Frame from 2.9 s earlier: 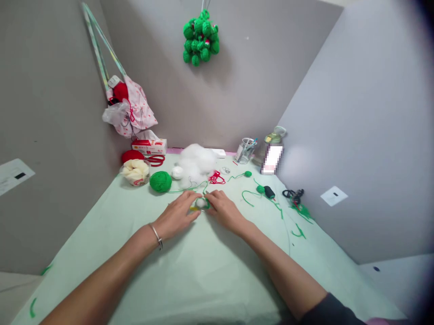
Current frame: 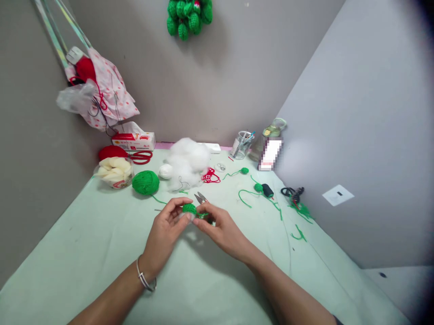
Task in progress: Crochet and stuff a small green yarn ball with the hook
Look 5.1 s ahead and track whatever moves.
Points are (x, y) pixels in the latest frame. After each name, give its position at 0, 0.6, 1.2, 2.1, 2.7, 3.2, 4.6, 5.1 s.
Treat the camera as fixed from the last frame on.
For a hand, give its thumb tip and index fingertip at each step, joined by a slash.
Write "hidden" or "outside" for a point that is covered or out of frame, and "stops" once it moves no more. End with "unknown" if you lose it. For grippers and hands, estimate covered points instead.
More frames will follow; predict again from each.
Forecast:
left hand: (191, 211)/(190, 202) (196, 212)/(193, 203) (192, 208)/(190, 209) (192, 210)/(188, 213) (192, 215)/(182, 212) (195, 213)/(190, 208) (196, 212)/(189, 211) (194, 211)/(193, 211)
right hand: (194, 219)/(196, 220) (199, 219)/(198, 228) (194, 217)/(198, 229) (195, 217)/(200, 226) (191, 227)/(194, 235) (205, 202)/(207, 202) (195, 218)/(197, 229) (193, 213)/(200, 221)

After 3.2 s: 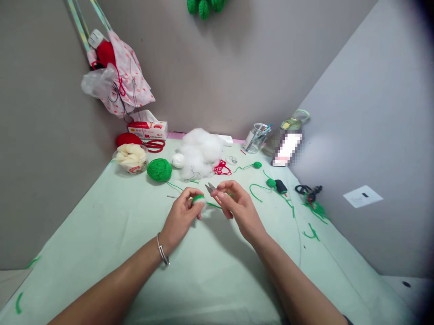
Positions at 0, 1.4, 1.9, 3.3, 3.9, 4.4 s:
right hand: (218, 191)/(219, 192) (207, 206)/(209, 217) (205, 201)/(211, 210) (199, 212)/(202, 220) (204, 201)/(209, 211) (202, 208)/(204, 217)

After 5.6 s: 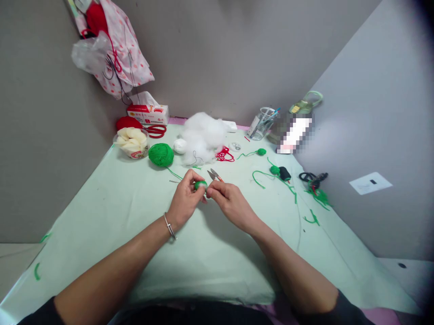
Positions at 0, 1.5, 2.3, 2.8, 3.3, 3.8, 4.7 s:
small green crochet ball: (201, 186) (147, 145) (194, 175) (200, 180) (201, 179) (202, 181) (187, 177)
yellow crochet hook: hidden (190, 186) (233, 181) (242, 182) (242, 180) (236, 187) (288, 293)
left hand: (209, 187)/(202, 183) (155, 146)/(144, 135) (199, 177)/(203, 168) (207, 184)/(211, 174) (207, 181)/(211, 171) (207, 183)/(206, 175) (194, 179)/(193, 177)
right hand: (208, 189)/(210, 202) (205, 188)/(198, 181) (222, 177)/(215, 175) (218, 179)/(220, 182) (220, 180)/(217, 175) (216, 185)/(208, 184) (215, 222)/(202, 210)

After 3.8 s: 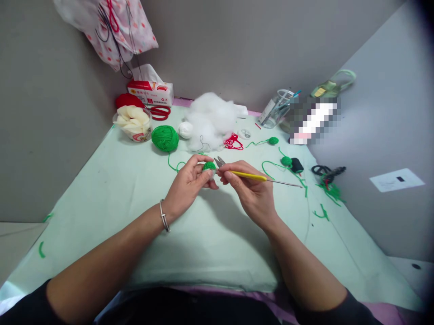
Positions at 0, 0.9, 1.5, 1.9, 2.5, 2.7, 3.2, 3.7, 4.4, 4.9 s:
small green crochet ball: (210, 168) (193, 164) (199, 161) (203, 165) (206, 167) (206, 167) (208, 171) (205, 163) (211, 172) (205, 173)
yellow crochet hook: (250, 176) (317, 303) (223, 181) (231, 199) (229, 195) (229, 194) (216, 186) (235, 176) (224, 179) (226, 181)
left hand: (215, 170)/(214, 162) (200, 166)/(199, 163) (205, 162)/(205, 156) (208, 168)/(210, 160) (211, 169)/(212, 162) (210, 170)/(212, 163) (210, 172)/(217, 169) (208, 163)/(206, 159) (216, 173)/(209, 167) (210, 172)/(211, 169)
right hand: (226, 173)/(218, 171) (226, 213)/(212, 200) (216, 178)/(210, 181) (213, 179)/(205, 184) (213, 178)/(209, 183) (214, 175)/(209, 183) (213, 183)/(206, 191) (217, 172)/(218, 169) (215, 175)/(215, 189) (216, 177)/(218, 187)

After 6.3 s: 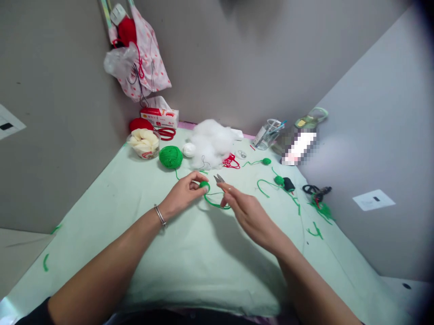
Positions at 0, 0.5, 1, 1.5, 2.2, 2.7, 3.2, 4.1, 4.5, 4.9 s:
small green crochet ball: (204, 187) (212, 201) (212, 201) (212, 201) (212, 201) (211, 200) (222, 186) (201, 175) (209, 182) (209, 184)
yellow crochet hook: (220, 192) hidden hidden hidden (224, 175) (230, 182) (236, 189) (231, 187) (246, 188) (246, 188)
clump of white stuffing: (205, 159) (202, 159) (195, 165) (221, 125) (180, 135) stops
small tuft of white stuffing: hidden hidden hidden (178, 163) (208, 184) (192, 179) (199, 189) (189, 179) (197, 184) (197, 184)
left hand: (210, 189)/(209, 184) (207, 182)/(209, 180) (197, 171)/(193, 168) (176, 153)/(173, 156) (218, 189)/(205, 187) (202, 177)/(196, 175) (208, 178)/(210, 177) (206, 177)/(203, 172) (215, 184)/(211, 177) (213, 184)/(210, 180)
right hand: (225, 193)/(216, 194) (202, 156)/(204, 147) (198, 171)/(196, 161) (225, 128)/(222, 126) (206, 177)/(208, 178) (219, 203)/(206, 197) (222, 193)/(216, 183) (227, 185)/(227, 193) (204, 199)/(203, 201) (228, 182)/(232, 191)

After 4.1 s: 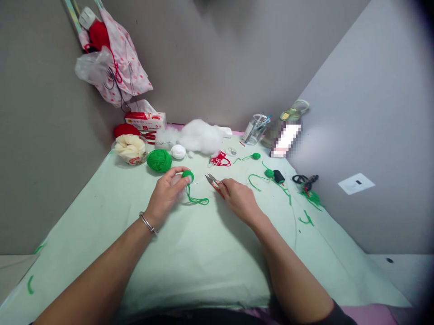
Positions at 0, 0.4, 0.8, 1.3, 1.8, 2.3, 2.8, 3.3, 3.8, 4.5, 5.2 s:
small green crochet ball: (188, 177) (197, 183) (197, 185) (210, 180) (207, 180) (202, 183) (208, 194) (207, 197) (197, 183) (197, 185) (201, 182)
yellow crochet hook: (221, 186) (235, 185) stops
small tuft of white stuffing: (178, 181) (185, 186) (186, 186) (162, 210) (178, 181) (195, 185) (203, 185) (204, 188) (197, 190) (196, 193) (203, 193)
left hand: (194, 178)/(191, 173) (203, 185)/(199, 178) (202, 185)/(199, 181) (184, 200)/(185, 205) (175, 165)/(190, 169) (196, 181)/(188, 178) (205, 195)/(207, 181) (202, 185)/(201, 181) (199, 188)/(203, 180) (199, 190)/(205, 184) (203, 188)/(206, 176)
right hand: (218, 183)/(218, 192) (194, 200)/(194, 202) (215, 181)/(221, 189) (208, 181)/(210, 191) (208, 181)/(208, 185) (199, 185)/(197, 187) (203, 182)/(206, 191) (201, 184)/(201, 190) (201, 192)/(201, 197) (198, 186)/(203, 207) (202, 186)/(210, 203)

